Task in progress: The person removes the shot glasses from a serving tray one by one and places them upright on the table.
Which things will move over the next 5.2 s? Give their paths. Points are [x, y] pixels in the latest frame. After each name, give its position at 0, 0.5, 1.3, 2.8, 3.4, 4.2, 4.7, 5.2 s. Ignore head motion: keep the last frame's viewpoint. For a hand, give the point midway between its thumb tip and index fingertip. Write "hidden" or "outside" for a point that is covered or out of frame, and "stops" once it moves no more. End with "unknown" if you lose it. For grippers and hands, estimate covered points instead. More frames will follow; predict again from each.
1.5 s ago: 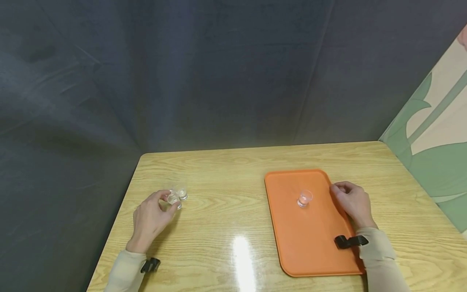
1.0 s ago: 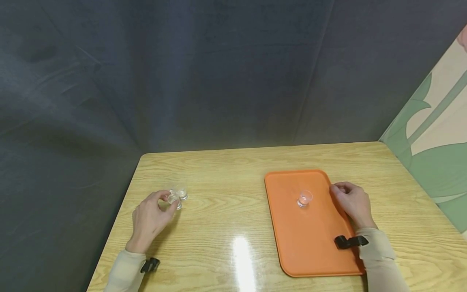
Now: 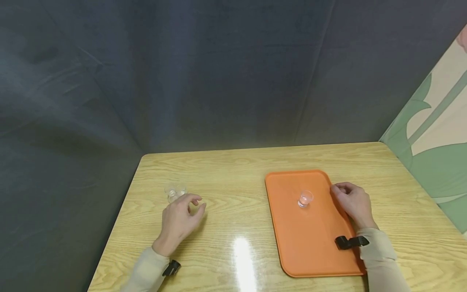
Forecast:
left hand: [209, 203] [233, 200] [264, 201] [296, 199] [306, 199] [311, 195] stops

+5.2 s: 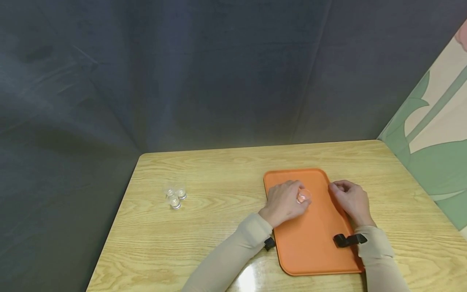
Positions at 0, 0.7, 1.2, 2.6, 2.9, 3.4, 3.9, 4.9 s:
clear shot glass: [303, 196] [301, 197] [296, 195] [265, 187] [254, 185] [236, 184] [217, 186] [189, 189]
left hand: [313, 194] [310, 194] [306, 192] [275, 183] [264, 183] [246, 181] [227, 183] [194, 185]

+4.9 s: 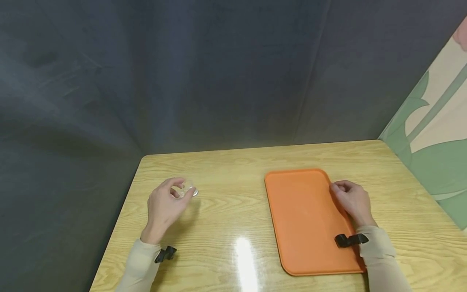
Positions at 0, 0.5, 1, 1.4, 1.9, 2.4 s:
clear shot glass: [190, 190] [169, 195] [156, 200] [161, 202] [164, 201] [165, 202]
left hand: [195, 185] [173, 192] [158, 195] [163, 197] [167, 197] [169, 197]

